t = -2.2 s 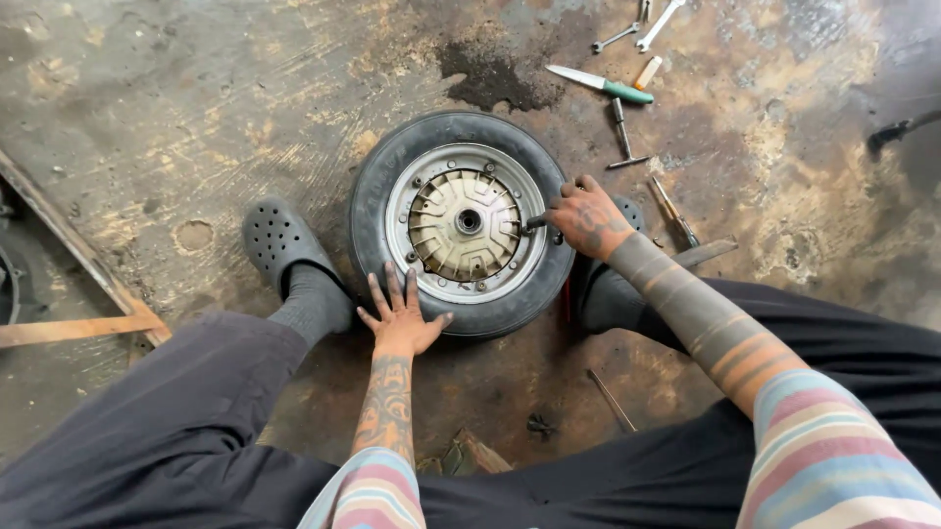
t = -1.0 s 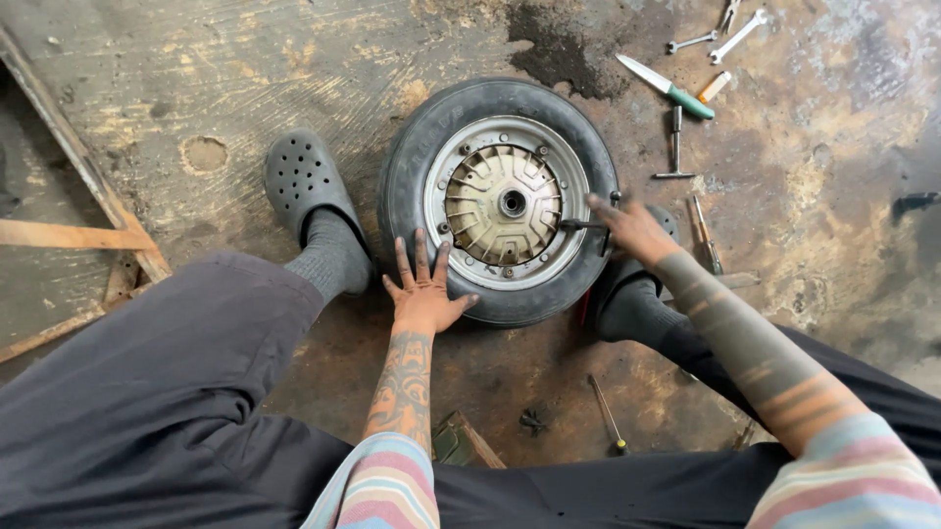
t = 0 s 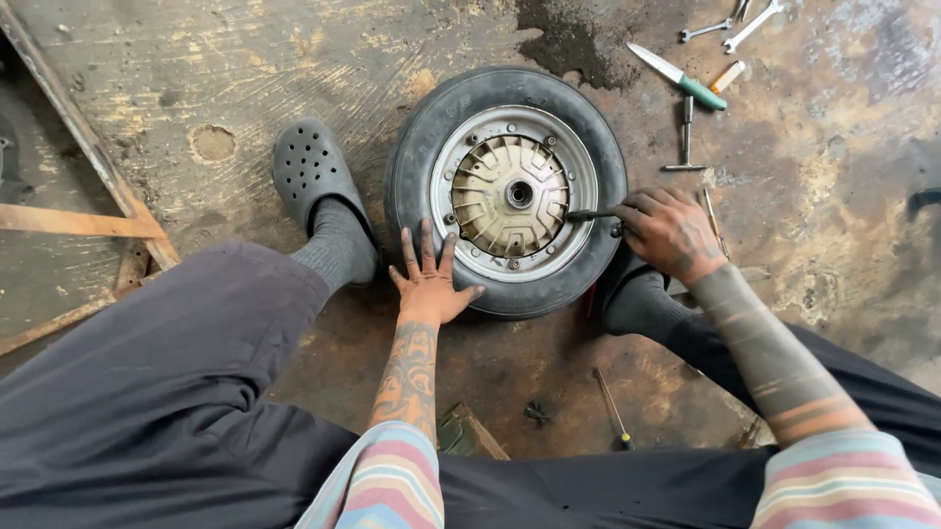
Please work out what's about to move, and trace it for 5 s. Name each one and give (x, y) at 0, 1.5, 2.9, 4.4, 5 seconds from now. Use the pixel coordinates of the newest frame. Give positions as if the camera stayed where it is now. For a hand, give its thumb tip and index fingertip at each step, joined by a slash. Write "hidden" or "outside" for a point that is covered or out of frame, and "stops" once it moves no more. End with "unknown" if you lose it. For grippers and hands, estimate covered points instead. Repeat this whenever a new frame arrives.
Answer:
black T-handle socket wrench: (595, 215) (594, 214) (588, 213) (568, 201) (569, 208)
right hand: (625, 224)/(620, 209) (623, 213)/(619, 206) (598, 219)/(608, 207) (590, 169)/(592, 195) (615, 165)/(602, 184)

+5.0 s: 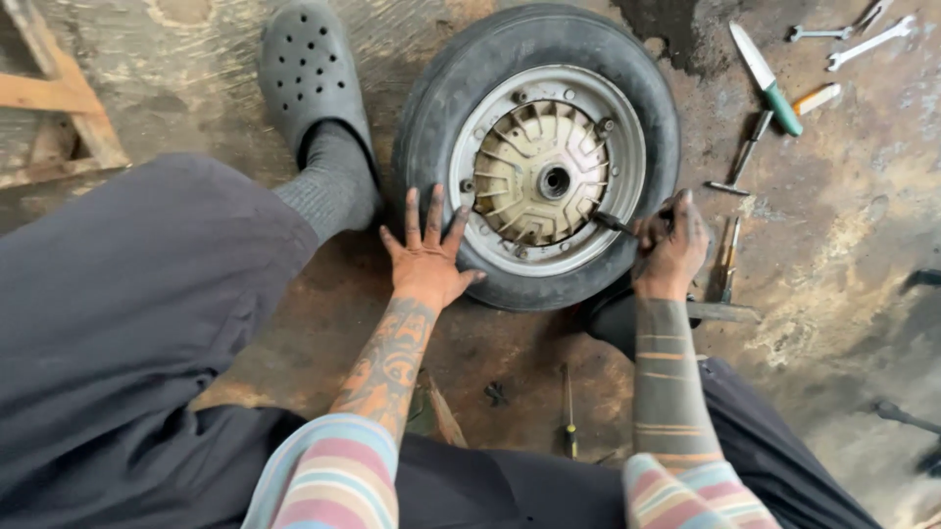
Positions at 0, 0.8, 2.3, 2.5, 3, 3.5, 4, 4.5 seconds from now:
black T-handle socket wrench: (617, 225) (549, 98) (560, 91) (564, 87) (584, 83) (577, 100) (574, 111) (571, 114)
right hand: (691, 197)/(666, 211) (584, 112)/(576, 101) (588, 105)/(584, 76) (561, 74)/(602, 29) (584, 77)/(614, 60) (573, 95)/(576, 72) (570, 115)/(593, 91) (586, 135)/(578, 103)

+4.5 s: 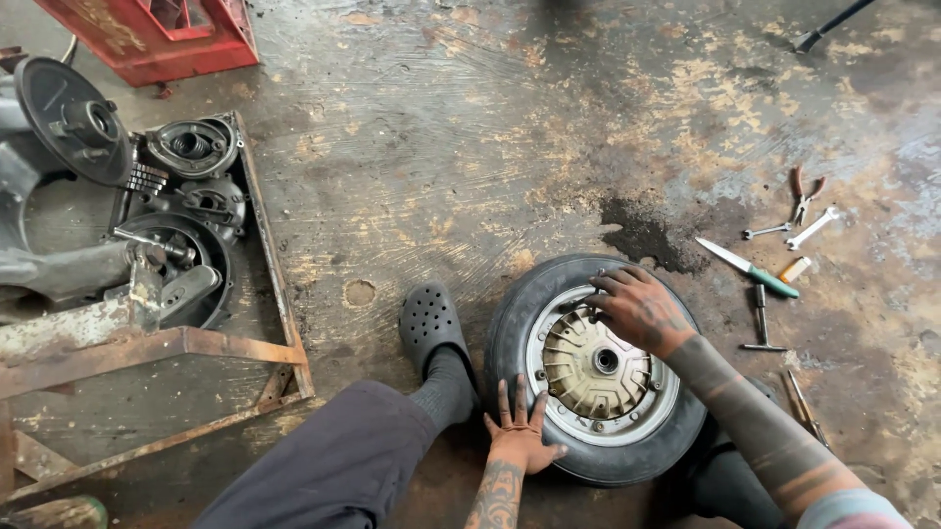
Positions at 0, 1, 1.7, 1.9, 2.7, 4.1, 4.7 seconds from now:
black T-handle socket wrench: (587, 304) (576, 287) (566, 277) (568, 281) (563, 289) (589, 279) (580, 277)
left hand: (562, 449)/(541, 391) (563, 437)/(543, 382) (560, 432)/(543, 375) (559, 434)/(540, 378) (565, 422)/(547, 372) stops
right hand: (603, 315)/(589, 296) (604, 304)/(583, 297) (570, 258)/(579, 278) (570, 269)/(578, 276) (559, 286)/(576, 297) (595, 290)/(585, 261) (571, 262)/(581, 264)

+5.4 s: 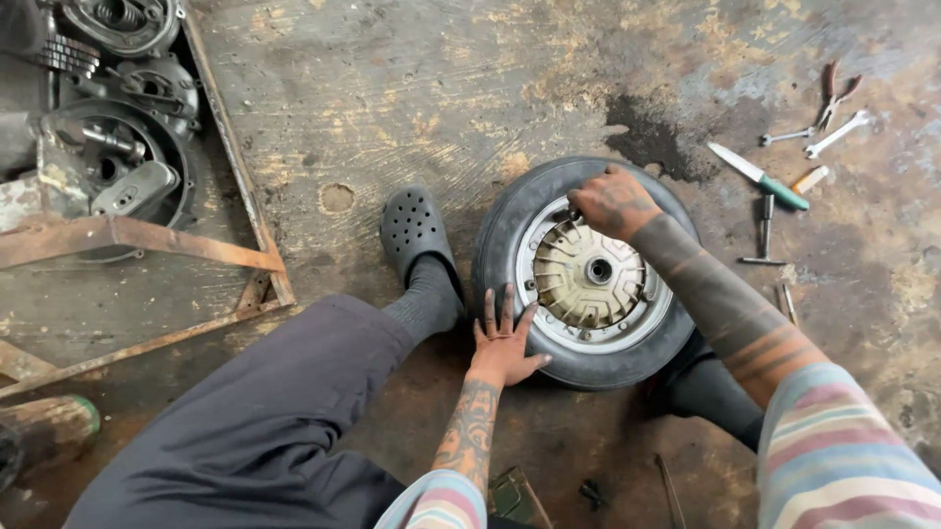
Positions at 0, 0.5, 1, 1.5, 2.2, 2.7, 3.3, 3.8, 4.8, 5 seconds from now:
black T-handle socket wrench: (572, 213) (578, 214) (598, 193) (598, 193) (598, 193) (598, 193) (598, 193) (587, 174) (518, 251) (540, 243)
flat dark metal bar: (776, 389) (776, 389) (776, 389) (776, 389) (770, 402) (814, 339) (779, 324) stops
left hand: (549, 359)/(533, 303) (545, 359)/(532, 304) (538, 360)/(525, 309) (519, 359)/(515, 299) (533, 347)/(523, 288) (543, 341)/(531, 282) (531, 283)/(495, 242) (529, 266)/(496, 234) (502, 275)/(493, 232) (503, 272)/(494, 232)
right hand: (580, 207)/(585, 207) (591, 218)/(591, 219) (581, 244)/(590, 187) (823, 322)/(835, 323) (841, 384)/(851, 398) (879, 324)/(907, 318) (690, 188)/(646, 190) (572, 161)/(564, 172) (524, 264)/(513, 265) (543, 250)/(529, 252)

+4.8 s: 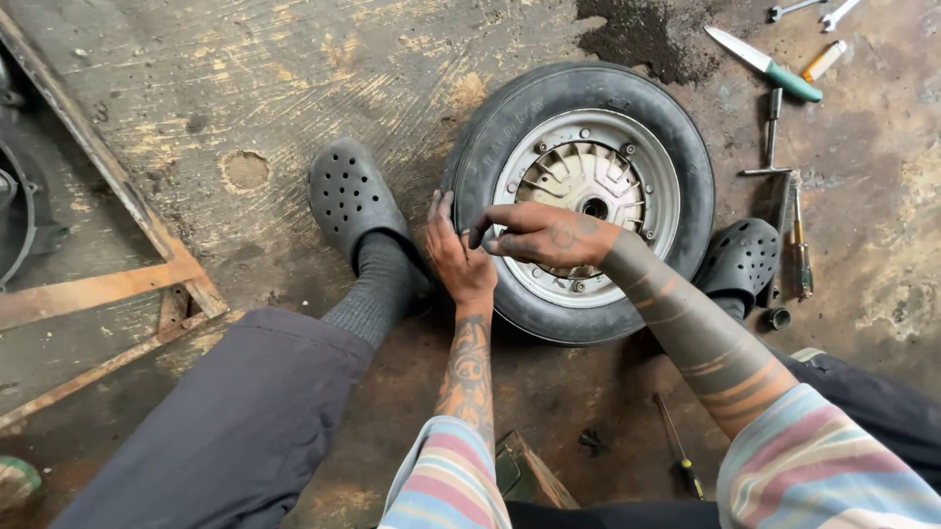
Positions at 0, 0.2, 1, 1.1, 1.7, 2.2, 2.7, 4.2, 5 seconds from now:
black T-handle socket wrench: (482, 232) (509, 214) (484, 225) (521, 244) (544, 249) (539, 252) (546, 244) (514, 238) (544, 224)
left hand: (471, 244)/(453, 193) (472, 240)/(453, 193) (470, 247)/(447, 200) (481, 251)/(462, 204) (536, 247)/(539, 225) (545, 244)/(535, 231) (547, 243)/(532, 234) (539, 253)/(535, 232) (538, 246)/(537, 228)
right hand: (492, 246)/(479, 245) (514, 220)/(498, 222) (490, 223)/(465, 218) (540, 201)/(528, 186) (547, 264)/(554, 242) (558, 271)/(554, 212) (559, 243)/(577, 205) (498, 253)/(528, 261) (565, 198)/(550, 213)

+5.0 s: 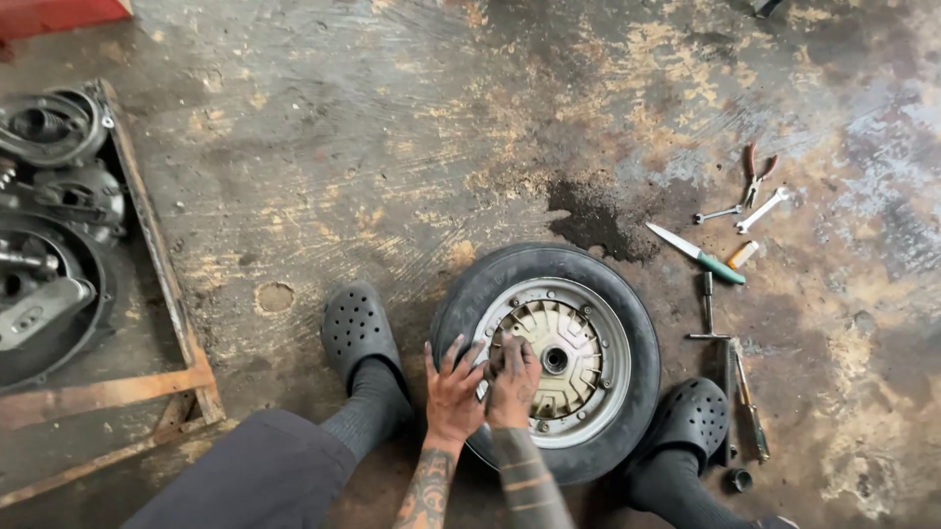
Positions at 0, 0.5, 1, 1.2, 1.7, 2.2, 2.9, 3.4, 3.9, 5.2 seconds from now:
black T-handle socket wrench: (494, 360) (488, 380) (488, 381) (488, 384) (492, 378) (471, 368) (469, 359) (494, 369) (500, 394) (555, 436)
left hand: (491, 381)/(490, 365) (493, 385)/(491, 364) (490, 387)/(485, 364) (491, 386)/(483, 365) (483, 390)/(480, 365) (482, 379)/(474, 350) (472, 367)/(473, 348) (499, 385)/(491, 365) (509, 429)/(504, 391) (529, 458)/(530, 428)
right hand: (510, 339)/(498, 351) (483, 428)/(478, 383) (490, 401)/(502, 375) (484, 398)/(499, 375) (477, 380)/(504, 373) (470, 384)/(488, 385) (458, 361)/(482, 382) (486, 368)/(494, 386) (502, 429)/(502, 407) (588, 450)/(588, 452)

